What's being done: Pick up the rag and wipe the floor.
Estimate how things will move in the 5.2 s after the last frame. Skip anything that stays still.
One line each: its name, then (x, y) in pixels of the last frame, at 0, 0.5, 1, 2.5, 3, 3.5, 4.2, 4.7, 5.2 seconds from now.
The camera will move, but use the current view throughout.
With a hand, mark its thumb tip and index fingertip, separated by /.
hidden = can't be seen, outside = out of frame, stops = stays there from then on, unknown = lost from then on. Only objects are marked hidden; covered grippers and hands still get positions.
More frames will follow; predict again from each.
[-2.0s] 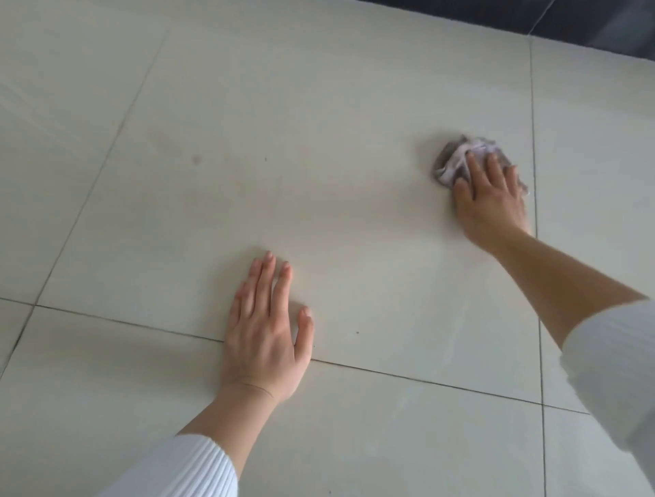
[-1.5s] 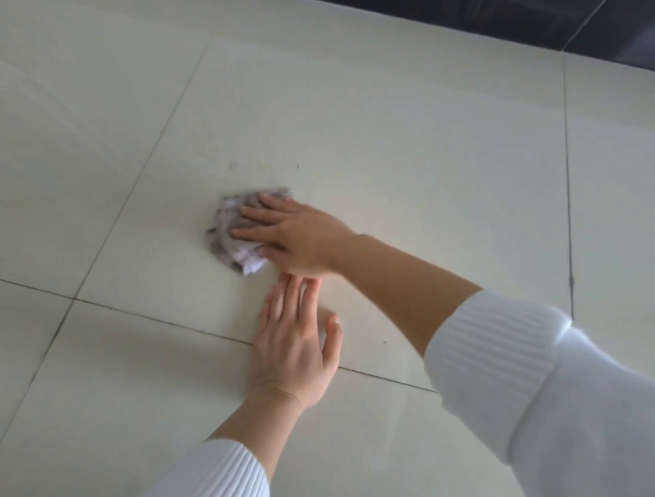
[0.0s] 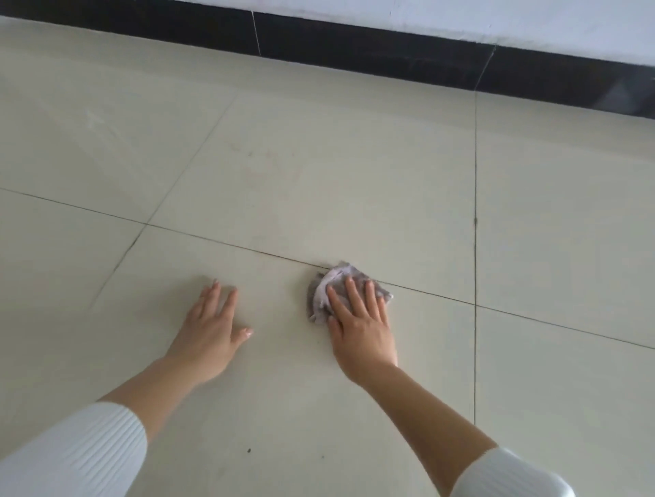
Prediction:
gray-purple cloth rag: (346, 293) (352, 316) (248, 323) (307, 198) (180, 306) (306, 233) (229, 306) (366, 348) (182, 363)
left hand: (250, 320)/(231, 281) (209, 375)/(200, 327) (209, 322)/(196, 285) (180, 251)/(179, 222) (179, 251)/(179, 226) (127, 294)/(153, 260) (133, 325)/(143, 285) (113, 320)/(144, 284) (129, 306)/(146, 280)
right hand: (333, 313)/(329, 286) (349, 340)/(336, 309) (247, 347)/(235, 322) (289, 206)/(304, 187) (176, 329)/(167, 307) (295, 245)/(306, 223) (236, 326)/(227, 298) (348, 361)/(368, 333) (180, 387)/(181, 359)

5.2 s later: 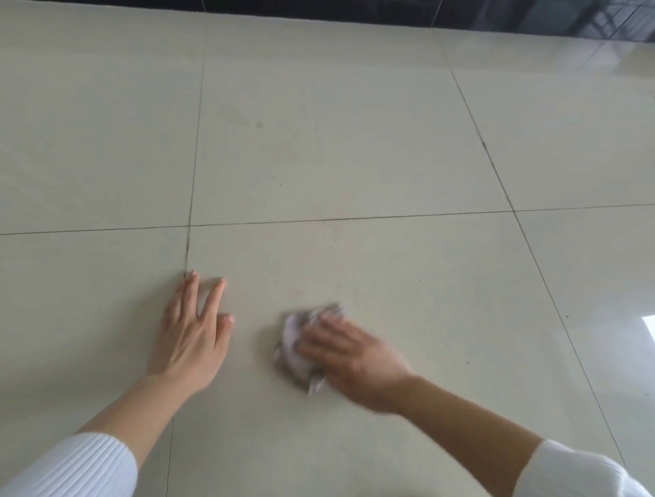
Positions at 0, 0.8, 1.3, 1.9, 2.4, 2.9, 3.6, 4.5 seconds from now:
gray-purple cloth rag: (309, 345) (253, 325) (212, 288) (327, 173) (197, 221) (254, 114) (273, 179) (222, 111)
left hand: (227, 314)/(215, 286) (186, 314)/(174, 292) (152, 349)/(129, 310) (159, 276)/(125, 247) (124, 226)/(105, 211) (102, 203)/(83, 180) (105, 207)/(87, 187) (103, 203)/(84, 182)
right hand: (322, 365)/(305, 343) (273, 337)/(249, 325) (211, 312)/(195, 294) (314, 183)/(319, 163) (205, 234)/(193, 222) (244, 123)/(248, 108) (262, 191)/(271, 172) (212, 124)/(216, 106)

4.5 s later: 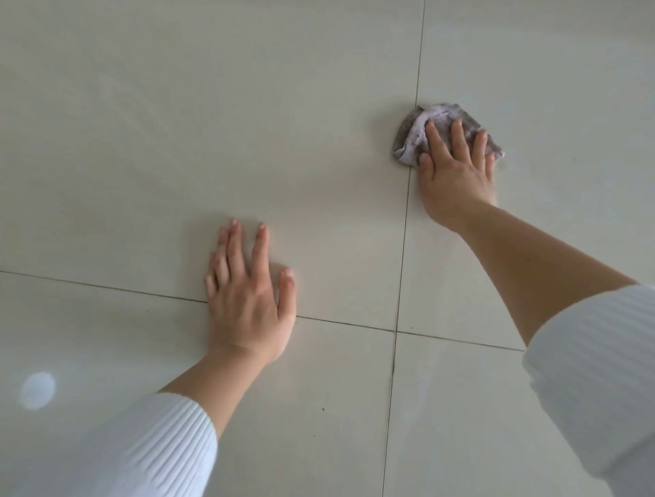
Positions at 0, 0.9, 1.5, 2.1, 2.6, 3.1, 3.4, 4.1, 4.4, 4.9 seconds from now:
gray-purple cloth rag: (444, 136) (355, 170) (277, 175) (235, 191) (146, 370) (461, 368) (187, 468) outside outside (242, 297)
left hand: (283, 270)/(259, 229) (130, 272)/(128, 233) (129, 271)/(132, 233) (126, 272)/(112, 231) (126, 261)/(117, 229) (91, 382)/(102, 315) (101, 376)/(99, 318) (106, 391)/(96, 338) (99, 395)/(83, 339) (33, 437)/(32, 350)
right hand: (426, 155)/(432, 123) (333, 191)/(354, 154) (273, 203)/(271, 165) (234, 218)/(230, 180) (135, 414)/(128, 368) (433, 376)/(466, 341) outside/(166, 465) outside/(319, 492) outside (216, 318)/(234, 273)

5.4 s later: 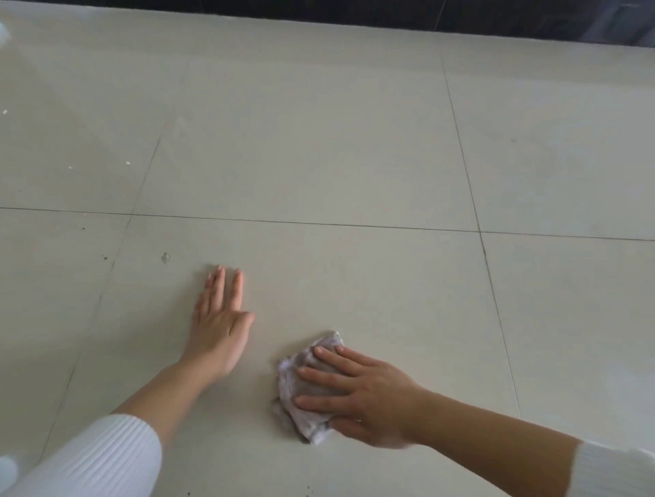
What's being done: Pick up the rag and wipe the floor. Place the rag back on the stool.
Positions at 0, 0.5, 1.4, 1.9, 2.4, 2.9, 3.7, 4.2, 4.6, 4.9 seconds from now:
gray-purple cloth rag: (311, 386) (355, 333) (358, 316) (356, 319) (374, 283) hidden hidden hidden hidden hidden
left hand: (246, 307)/(234, 267) (302, 318)/(284, 275) (305, 331)/(296, 281) (310, 325)/(299, 280) (292, 313)/(292, 283) unknown
right hand: (331, 418)/(304, 393) (342, 366)/(335, 324) (375, 306)/(404, 295) (367, 330)/(395, 319) (380, 286)/(380, 273) unknown

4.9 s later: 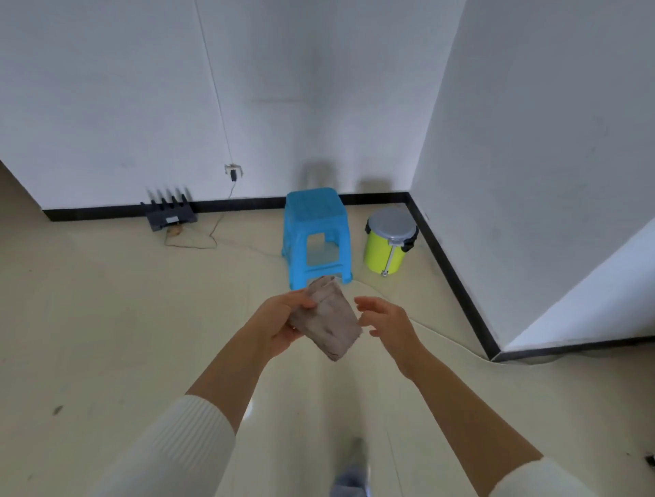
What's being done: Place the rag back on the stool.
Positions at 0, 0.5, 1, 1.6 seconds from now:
gray-purple cloth rag: (325, 318) (343, 196) (319, 178) (320, 210)
left hand: (315, 308)/(326, 296) (335, 180)/(331, 187) (310, 176)/(308, 176) (308, 210)/(306, 209)
right hand: (356, 323)/(350, 308) (351, 184)/(350, 185) (327, 170)/(327, 170) (329, 209)/(328, 207)

